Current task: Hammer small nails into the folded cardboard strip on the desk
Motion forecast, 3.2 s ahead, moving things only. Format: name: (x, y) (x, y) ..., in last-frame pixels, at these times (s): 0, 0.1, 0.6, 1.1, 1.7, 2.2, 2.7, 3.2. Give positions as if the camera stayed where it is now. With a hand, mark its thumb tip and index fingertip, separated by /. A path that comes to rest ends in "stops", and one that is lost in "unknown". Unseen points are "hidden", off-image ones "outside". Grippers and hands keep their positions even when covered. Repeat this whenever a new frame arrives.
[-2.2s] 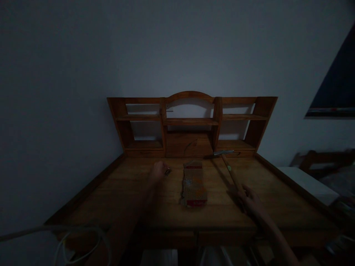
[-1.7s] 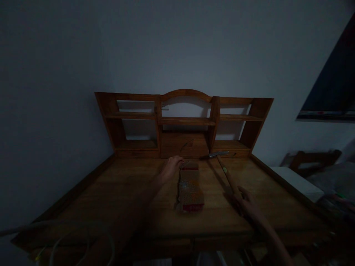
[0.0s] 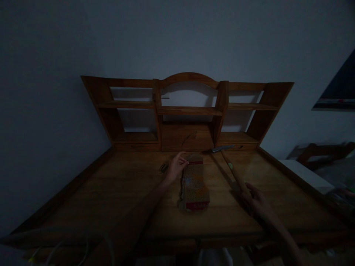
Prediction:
wooden-handled hammer: (232, 169) (232, 169) (232, 170) (229, 162) (213, 164) (213, 161) (209, 172) (211, 166)
left hand: (188, 163)/(186, 154) (188, 162)/(186, 154) (187, 164)/(185, 154) (188, 164)/(186, 153) (189, 164)/(179, 148) (189, 164)/(183, 150) stops
right hand: (241, 191)/(243, 185) (241, 191)/(242, 185) (240, 190)/(240, 185) (238, 186)/(239, 183) (229, 187)/(230, 184) (230, 186)/(233, 184) (226, 191)/(228, 188) (227, 189)/(231, 187)

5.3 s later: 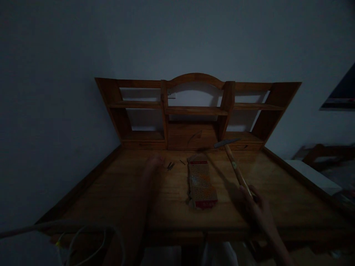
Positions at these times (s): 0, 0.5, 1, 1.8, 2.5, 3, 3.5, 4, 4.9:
wooden-handled hammer: (235, 166) (235, 167) (237, 168) (236, 168) (234, 168) (223, 164) (219, 169) stops
small nail: hidden (167, 151) (178, 153) (193, 162) (195, 164) stops
right hand: (243, 190)/(242, 188) (244, 189)/(242, 187) (244, 189)/(242, 187) (243, 187)/(240, 188) (244, 190)/(243, 188) (242, 187)/(242, 182) (241, 193)/(240, 185) (242, 191)/(239, 182) (245, 195)/(237, 173)

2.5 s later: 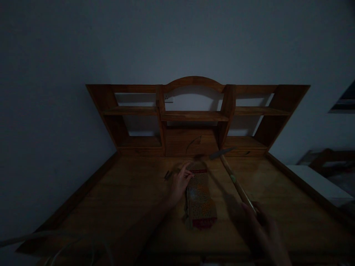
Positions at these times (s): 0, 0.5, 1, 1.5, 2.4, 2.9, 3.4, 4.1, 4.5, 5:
wooden-handled hammer: (235, 181) (223, 177) (219, 181) (216, 180) (215, 183) (225, 177) (221, 181) (214, 185) stops
left hand: (192, 175)/(191, 163) (191, 175)/(188, 163) (191, 175)/(187, 162) (191, 175)/(186, 162) (192, 176)/(186, 162) (192, 175)/(193, 170) (191, 175)/(192, 174) stops
right hand: (247, 208)/(245, 204) (243, 207)/(244, 199) (243, 212)/(241, 202) (244, 211)/(240, 199) (247, 216)/(238, 192) (251, 210)/(249, 191) (244, 209)/(243, 191) (243, 214)/(234, 191) (247, 215)/(236, 192) (248, 216)/(236, 191)

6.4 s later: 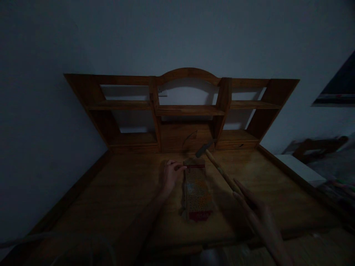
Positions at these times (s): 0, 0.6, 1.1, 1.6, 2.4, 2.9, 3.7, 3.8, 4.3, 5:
wooden-handled hammer: (222, 172) (231, 174) (232, 173) (232, 174) (228, 176) (216, 178) (214, 184) (215, 181) (213, 178) (222, 176)
left hand: (184, 167)/(182, 166) (176, 169)/(178, 168) unknown
right hand: (240, 197)/(237, 182) (243, 196)/(241, 187) (244, 195)/(242, 188) (243, 194)/(242, 187) (246, 202)/(242, 188) (245, 208)/(238, 186) (248, 213)/(235, 190) (246, 211)/(238, 189) (241, 205)/(234, 185) (250, 206)/(246, 187)

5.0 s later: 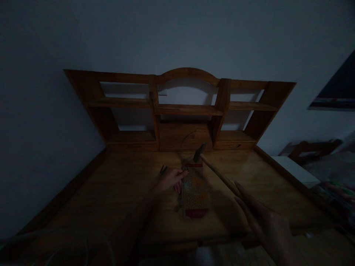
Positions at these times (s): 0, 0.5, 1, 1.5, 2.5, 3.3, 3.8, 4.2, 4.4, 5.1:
wooden-handled hammer: (219, 174) (221, 175) (215, 177) (214, 181) (233, 178) (229, 184) (228, 184) stops
left hand: (189, 172)/(185, 180) (190, 179)/(185, 186) (190, 173)/(189, 171) (191, 174)/(189, 174) (198, 222)/(204, 203) (163, 169)/(158, 174) (166, 163)/(165, 164) (188, 175)/(187, 174) stops
right hand: (245, 203)/(241, 185) (249, 206)/(244, 187) (243, 207)/(236, 187) (243, 211)/(235, 190) (246, 205)/(242, 201) (238, 204)/(234, 205) (237, 203)/(234, 205) (237, 202)/(233, 205) (238, 201)/(234, 204) (235, 200)/(233, 204)

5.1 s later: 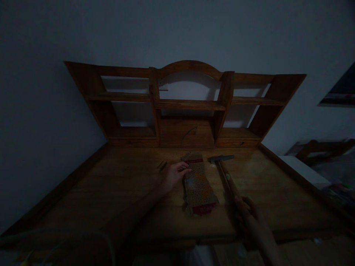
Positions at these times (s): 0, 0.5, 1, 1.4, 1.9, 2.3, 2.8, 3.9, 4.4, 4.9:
wooden-handled hammer: (228, 179) (228, 179) (231, 180) (237, 170) (219, 176) (214, 182) (216, 181) (229, 176) (235, 177) (235, 177)
right hand: (236, 198)/(235, 203) (236, 198)/(235, 203) (242, 197)/(243, 203) (250, 202)/(252, 197) (248, 203)/(249, 191) (244, 208)/(242, 197) (242, 207)/(245, 197) (246, 203)/(249, 199) (250, 202)/(253, 201) (249, 202)/(253, 202)

